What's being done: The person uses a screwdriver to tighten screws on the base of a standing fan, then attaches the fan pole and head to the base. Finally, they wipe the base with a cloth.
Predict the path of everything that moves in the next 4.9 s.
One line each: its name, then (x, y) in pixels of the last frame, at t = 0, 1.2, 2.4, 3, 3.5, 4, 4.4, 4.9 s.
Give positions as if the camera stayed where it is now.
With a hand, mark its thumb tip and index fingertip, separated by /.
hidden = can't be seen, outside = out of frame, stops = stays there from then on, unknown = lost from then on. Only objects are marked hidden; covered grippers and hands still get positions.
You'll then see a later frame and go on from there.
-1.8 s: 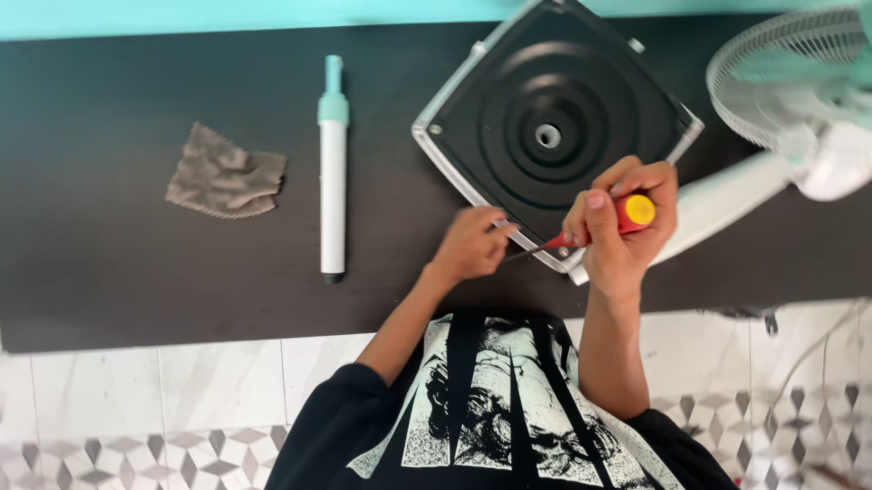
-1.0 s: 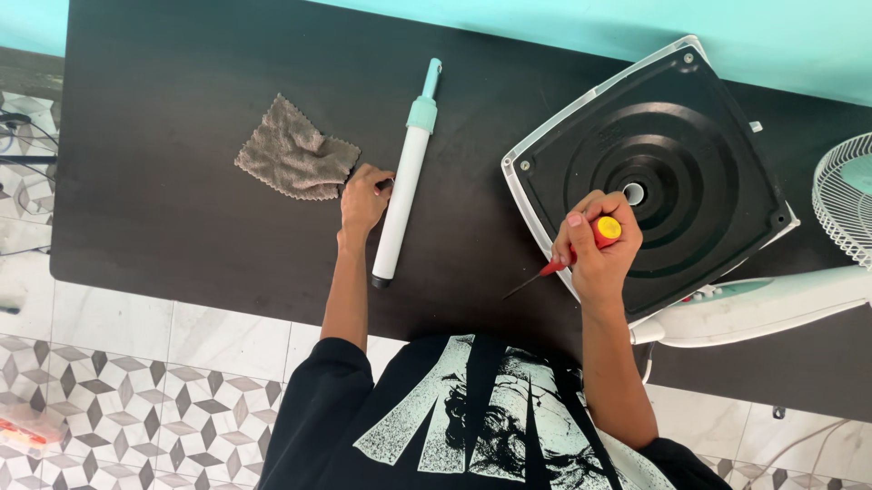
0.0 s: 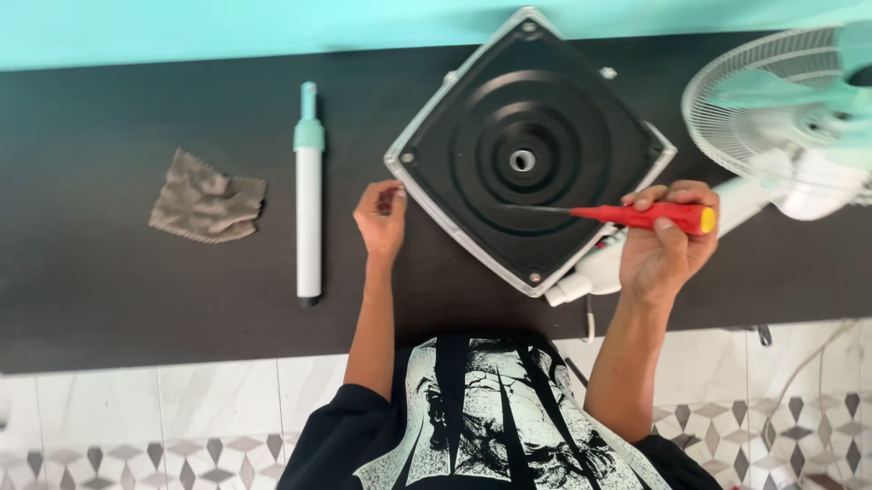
red screwdriver with yellow cap: (613, 214) (773, 232) (768, 190) (763, 191) (763, 191) (752, 195) (750, 185) (756, 132)
small metal screw: (399, 189) (605, 167) stops
left hand: (400, 189)/(400, 184) (599, 169)/(603, 167) (596, 163)/(602, 162) (598, 166)/(603, 164) (597, 166)/(602, 166) (599, 165)/(603, 166) (599, 165)/(602, 165) (606, 210)/(604, 162)
right hand: (659, 217)/(678, 200) (845, 263)/(858, 245) (838, 208)/(836, 195) (834, 205)/(834, 194) (832, 202)/(834, 195) (795, 205)/(822, 196) (772, 184)/(820, 181) (773, 133)/(805, 102)

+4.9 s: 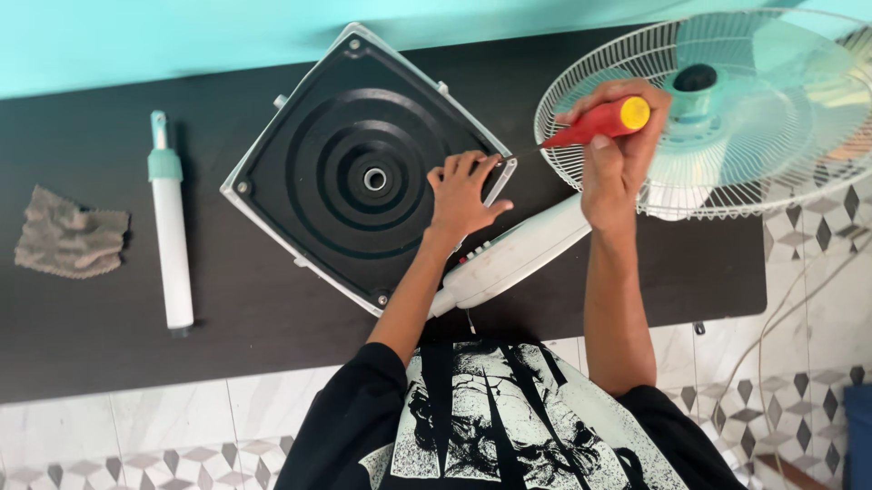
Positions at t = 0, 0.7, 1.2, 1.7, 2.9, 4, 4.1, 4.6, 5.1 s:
red screwdriver with yellow cap: (579, 131) (575, 150) (587, 159) (599, 177) (579, 208) (583, 200) (590, 200) (590, 204) (583, 197)
square fan base, white with black underside: (371, 174) (372, 171) (381, 161) (385, 159) (400, 144) stops
small metal screw: (500, 162) (501, 169) (506, 178) (509, 188) (510, 203) stops
left hand: (507, 209)/(496, 162) (491, 209)/(497, 166) (488, 216)/(500, 178) (490, 224)/(503, 189) (482, 233)/(503, 201) stops
right hand: (590, 131)/(618, 97) (556, 132)/(624, 106) (576, 138)/(640, 120) (583, 165)/(631, 138) (567, 215)/(619, 192) (571, 198)/(632, 206) (579, 192)/(637, 204) (575, 199)/(632, 200) (572, 203)/(623, 204)

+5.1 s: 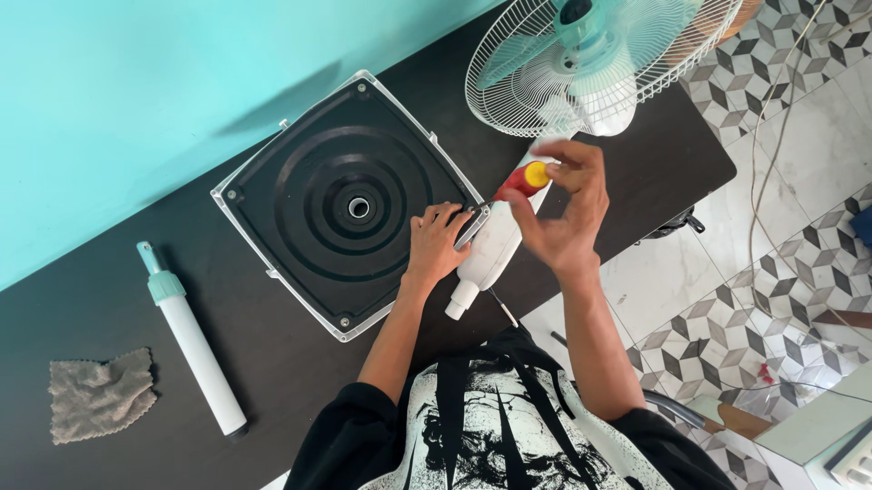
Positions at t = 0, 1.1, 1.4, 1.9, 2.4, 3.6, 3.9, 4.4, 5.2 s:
red screwdriver with yellow cap: (518, 184) (508, 184) (514, 190) (508, 186) (505, 186) (514, 177) (516, 184) (520, 190) (478, 191)
small metal screw: (477, 210) (475, 215) (475, 217) (474, 219) (473, 219) (475, 218) (478, 219) (476, 221) (456, 230)
right hand: (513, 192)/(552, 174) (512, 188)/(542, 168) (508, 185)/(552, 171) (510, 183)/(529, 166) (513, 186)/(533, 162) (518, 181)/(549, 168) (508, 179)/(545, 150) (527, 184)/(557, 162) (482, 185)/(485, 157)

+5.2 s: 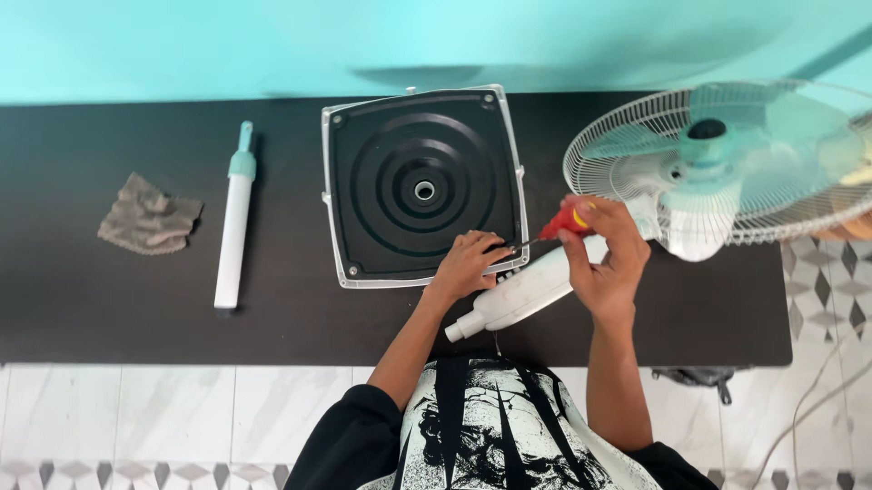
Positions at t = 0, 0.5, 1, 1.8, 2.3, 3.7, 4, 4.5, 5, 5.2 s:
red screwdriver with yellow cap: (553, 229) (543, 227) (536, 238) (534, 229) (531, 224) (539, 225) (550, 237) (540, 233) (542, 233) (535, 226)
small metal screw: (514, 249) (509, 249) (501, 261) (500, 264) (502, 256) (501, 264) stops
right hand: (557, 227)/(579, 205) (553, 225)/(567, 202) (529, 231)/(561, 214) (542, 228)/(567, 202) (530, 228)/(557, 203) (543, 223)/(567, 203) (544, 217)/(586, 203) (535, 233)/(560, 214) (540, 226)/(567, 210) (545, 229)/(563, 210)

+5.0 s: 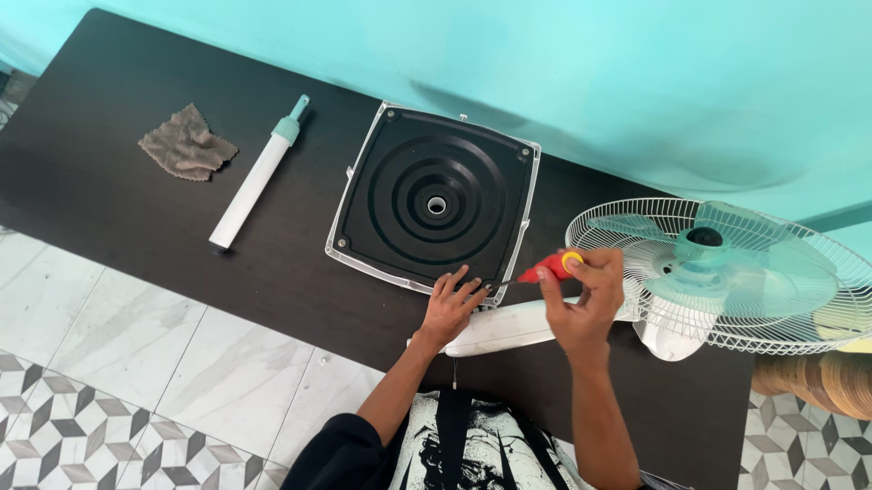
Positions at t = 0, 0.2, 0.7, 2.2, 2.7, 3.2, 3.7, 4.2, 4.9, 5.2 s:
red screwdriver with yellow cap: (538, 272) (533, 266) (505, 286) (625, 269) (578, 246) (553, 226) (534, 247) (529, 233) stops
square fan base, white with black underside: (435, 204) (435, 204) (435, 204) (435, 204) (435, 204) (435, 204) (435, 204) (449, 206) (470, 194) (489, 174)
left hand: (468, 299)/(486, 288) (466, 298)/(485, 288) (467, 297)/(484, 287) (457, 295)/(485, 279) (457, 294)/(484, 278) (458, 296)/(484, 281) (460, 297)/(488, 279) (477, 287)/(490, 270) (486, 289)/(492, 253) (481, 259)/(468, 219)
right hand: (538, 266)/(568, 259) (541, 270)/(564, 258) (523, 270)/(550, 256) (635, 296)/(661, 322) (547, 272)/(553, 293) (520, 258)/(521, 252) (530, 239)/(529, 241) (510, 231)/(507, 225) (527, 221)/(538, 218) (516, 204)/(535, 194)

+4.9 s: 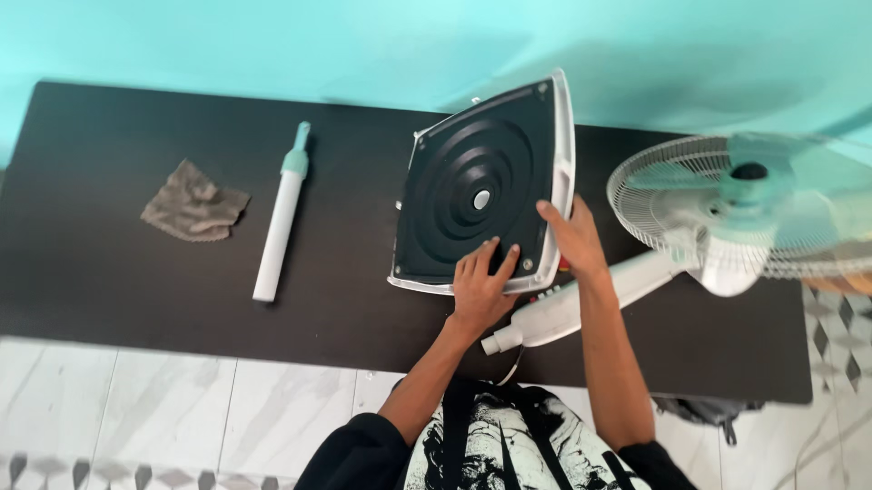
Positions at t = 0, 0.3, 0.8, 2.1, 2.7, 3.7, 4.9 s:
square fan base, white with black underside: (482, 195) (504, 175) (448, 162) (454, 206) (438, 207) (442, 216) (442, 216)
white fan pole with teal collar: (283, 214) (283, 214) (283, 214) (283, 214) (283, 214) (271, 207) (539, 179)
left hand: (517, 281)/(516, 245) (509, 257)/(486, 220) (430, 229)/(402, 206) (405, 274)/(406, 277) (380, 288)/(378, 303) (301, 273)/(282, 263) (462, 277)/(470, 238)
right hand: (543, 203)/(552, 197) (533, 194)/(548, 177) (480, 196)/(513, 183) (447, 205)/(456, 200) (444, 204)/(449, 199) (387, 262)/(388, 263) (468, 251)/(493, 232)

